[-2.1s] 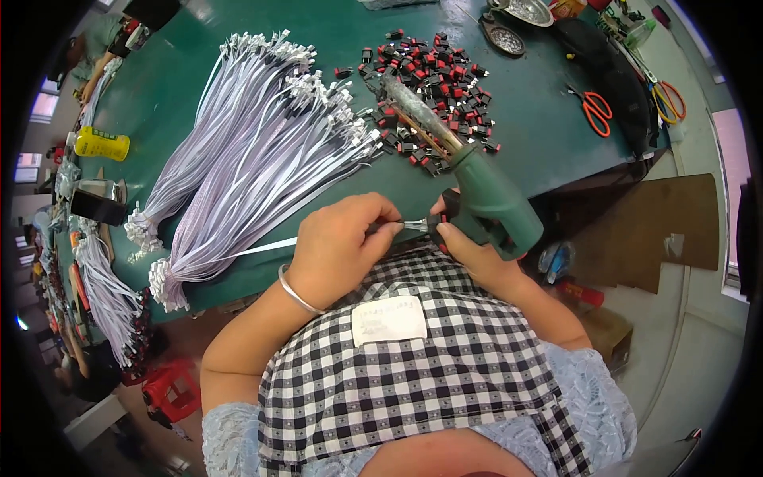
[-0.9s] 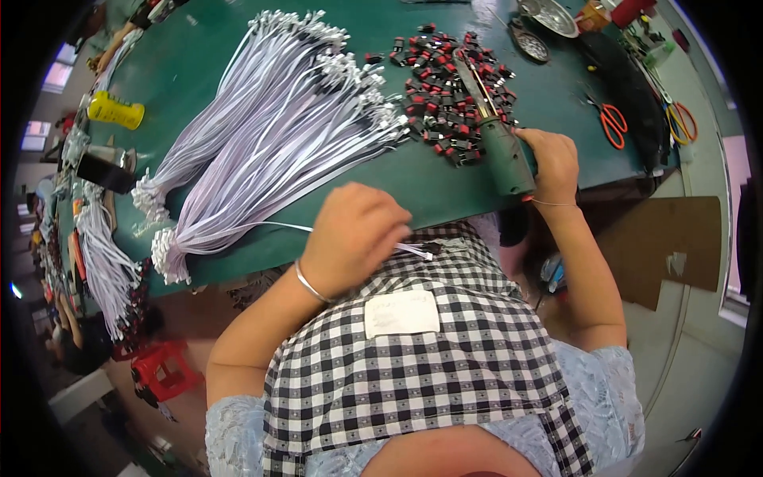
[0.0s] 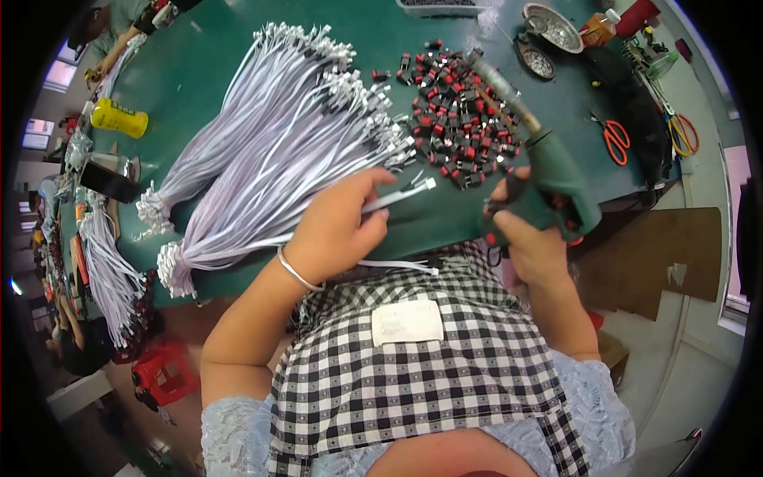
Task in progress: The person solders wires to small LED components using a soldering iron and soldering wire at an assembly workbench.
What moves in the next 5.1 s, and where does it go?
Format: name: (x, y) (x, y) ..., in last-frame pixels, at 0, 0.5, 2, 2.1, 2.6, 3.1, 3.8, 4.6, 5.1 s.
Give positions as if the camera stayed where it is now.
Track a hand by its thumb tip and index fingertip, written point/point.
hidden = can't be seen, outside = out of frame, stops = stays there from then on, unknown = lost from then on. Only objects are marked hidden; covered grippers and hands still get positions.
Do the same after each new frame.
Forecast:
green soldering gun: (552, 167) (496, 180) (474, 195) (474, 194) (542, 288) (530, 297) (523, 300) (486, 200) (489, 190)
white ribbon wire with connector: (291, 236) (301, 248) (310, 247) (310, 247) (306, 250) (309, 247) (309, 244) (304, 253) (306, 252)
small red and black component: (492, 209) (454, 220) (441, 236) (441, 235) (436, 211) (437, 208) (435, 205) (442, 228) (443, 223)
left hand: (379, 215)/(389, 183) (407, 240)/(410, 230) (420, 248)/(418, 247) (421, 248)/(417, 246) (420, 225)/(413, 228) (418, 226)/(413, 226) (417, 220)/(410, 221) (414, 247)/(411, 241) (410, 241)/(404, 216)
right hand: (500, 218)/(517, 170) (454, 233)/(462, 179) (448, 241)/(454, 209) (447, 242)/(451, 211) (509, 277)/(510, 260) (503, 300)/(509, 283) (504, 299)/(512, 280) (441, 243)/(442, 213) (443, 233)/(441, 213)

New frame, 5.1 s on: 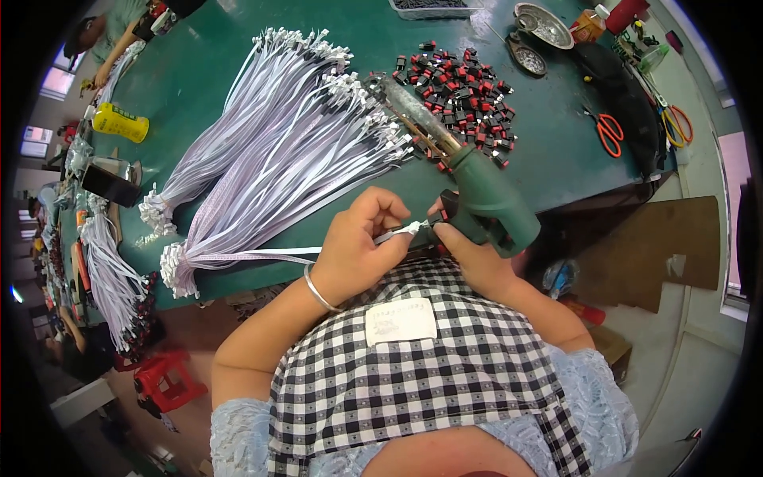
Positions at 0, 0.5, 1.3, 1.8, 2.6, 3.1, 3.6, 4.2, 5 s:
green soldering gun: (482, 185) (476, 192) (466, 179) (473, 169) (459, 177) (460, 180) (468, 184) (480, 179) (469, 175)
small red and black component: (438, 218) (428, 219) (423, 213) (428, 208) (419, 212) (417, 212) (419, 215) (435, 215) (433, 216)
left hand: (407, 237)/(400, 213) (402, 239)/(395, 225) (381, 232)/(369, 217) (398, 236)/(390, 216) (397, 233)/(394, 216) (398, 231)/(393, 220) (401, 232)/(390, 222) (400, 222)/(399, 212) (414, 223)/(412, 224)
right hand: (438, 228)/(435, 209) (429, 228)/(428, 211) (424, 224)/(424, 208) (431, 216)/(431, 197) (421, 223)/(422, 206) (418, 222)/(419, 204) (425, 226)/(423, 196) (432, 226)/(432, 207) (435, 221)/(437, 209)

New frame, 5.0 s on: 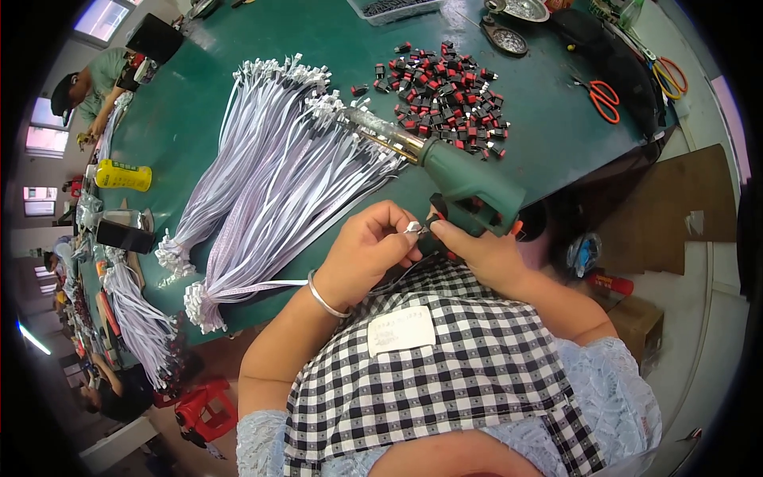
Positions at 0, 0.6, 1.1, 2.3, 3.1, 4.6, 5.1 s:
green soldering gun: (461, 175) (468, 180) (536, 274) (509, 179) (482, 187) (588, 88) (586, 128)
white ribbon wire with connector: (302, 283) (307, 278) (289, 280) (295, 285) (311, 289) (330, 309) (298, 287)
small red and black component: (433, 223) (431, 218) (414, 197) (425, 210) (440, 231) (423, 261) hidden
left hand: (414, 234)/(412, 235) (416, 225)/(409, 229) (403, 208)/(396, 214) (413, 223)/(405, 227) (414, 249)/(399, 234) (405, 268)/(397, 263) (453, 179)/(460, 167)
right hand: (434, 227)/(436, 215) (440, 229)/(442, 207) (510, 283)/(510, 261) (473, 221)/(470, 192) (440, 231)/(439, 218) (564, 133)/(551, 93) (546, 168)/(550, 133)

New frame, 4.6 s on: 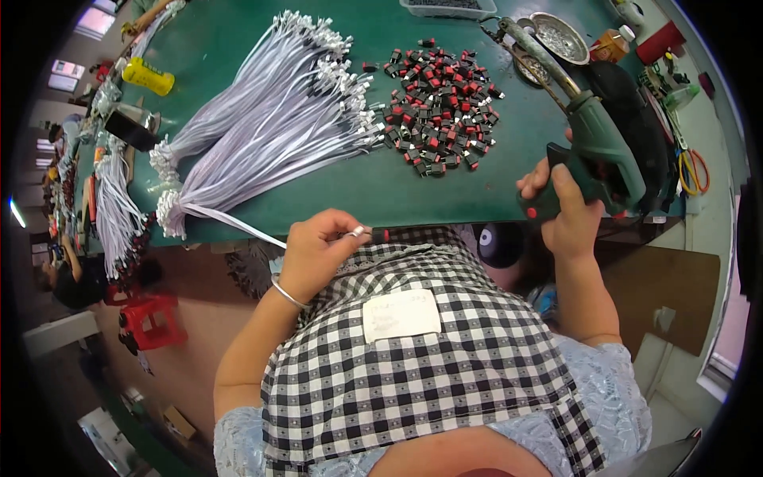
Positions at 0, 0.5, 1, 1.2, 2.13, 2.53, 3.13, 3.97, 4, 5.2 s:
green soldering gun: (596, 135) (577, 169) (516, 200) (477, 208) (523, 175) (522, 179) (503, 166) (544, 164) (545, 164) (552, 173)
white ribbon wire with connector: (275, 241) (270, 219) stops
white ribbon wire with connector: hidden hidden hidden hidden hidden hidden (268, 156) (285, 174) (286, 174) (355, 175)
small red and black component: hidden hidden (461, 192) (445, 187) (463, 199) (463, 205) (445, 199) (479, 190) (481, 189) (486, 196)
left hand: (361, 236)/(355, 229) (436, 173)/(446, 165) (453, 200)/(452, 194) (444, 195)/(434, 195) (321, 145)/(315, 140) (318, 139)/(313, 134) (325, 150)/(327, 124) (355, 184)/(362, 168) (355, 184)/(362, 168) (409, 126)/(408, 125)
right hand: (555, 167)/(559, 127) (522, 190)/(542, 162) (461, 205)/(469, 183) (443, 216)/(451, 190) (463, 206)/(491, 166) (463, 212)/(490, 173) (448, 204)/(474, 163) (486, 192)/(515, 158) (488, 192)/(518, 159) (493, 199)/(523, 166)

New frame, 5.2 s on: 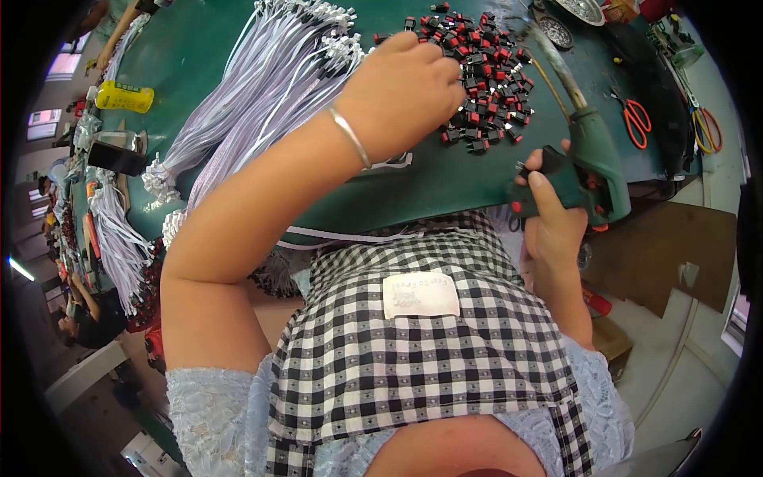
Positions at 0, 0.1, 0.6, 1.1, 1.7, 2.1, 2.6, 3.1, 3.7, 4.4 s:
green soldering gun: (591, 145) (579, 141) (519, 206) (562, 148) (451, 110) (426, 112) (443, 104) (427, 149) (436, 144) (424, 166)
white ribbon wire with connector: (381, 165) (381, 165) (381, 165) (295, 178) (276, 186) (273, 188) (277, 187) (279, 186) (275, 186) (286, 182)
small red and black component: (526, 173) (508, 169) (483, 191) (498, 178) (386, 166) (368, 175) (382, 168) (376, 182) (377, 174) hidden
left hand: (435, 103)/(433, 102) (462, 121)/(457, 114) (457, 195)/(469, 203) (403, 172)/(404, 156) (359, 192)/(361, 184) (357, 191)/(362, 182) (365, 195)/(369, 183) (367, 198)/(361, 178) (358, 197)/(357, 176) (371, 205)/(374, 183)
right hand: (535, 176)/(560, 138) (517, 175)/(542, 135) (484, 206)/(487, 190) (500, 185)/(525, 144) (394, 173)/(403, 124) (374, 181)/(385, 129) (386, 168)/(401, 125) (381, 185)/(385, 169) (391, 182)/(388, 158) (402, 197)/(397, 158)

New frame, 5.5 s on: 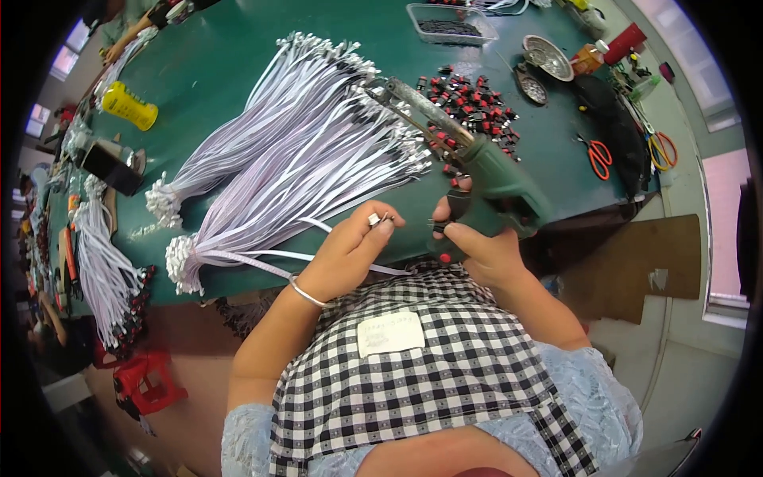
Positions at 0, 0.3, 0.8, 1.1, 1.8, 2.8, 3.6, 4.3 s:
green soldering gun: (494, 174) (496, 176) (490, 185) (479, 181) (474, 179) (460, 176) (426, 205) (455, 173)
small red and black component: (440, 227) (438, 226) (438, 227) (430, 227) (427, 223) (415, 224) (407, 240) (408, 225)
left hand: (390, 227)/(396, 222) (392, 227)/(394, 221) (405, 242)/(403, 233) (404, 245)/(402, 236) (391, 233)/(397, 222) (387, 241)/(390, 236) (396, 249)/(390, 229) (387, 237)/(391, 234)
right hand: (448, 231)/(460, 180) (445, 234)/(460, 181) (444, 235)/(453, 192) (438, 230)/(448, 193) (434, 227)/(442, 191) (424, 221)/(430, 190) (410, 245)/(406, 215) (417, 222)/(425, 191)

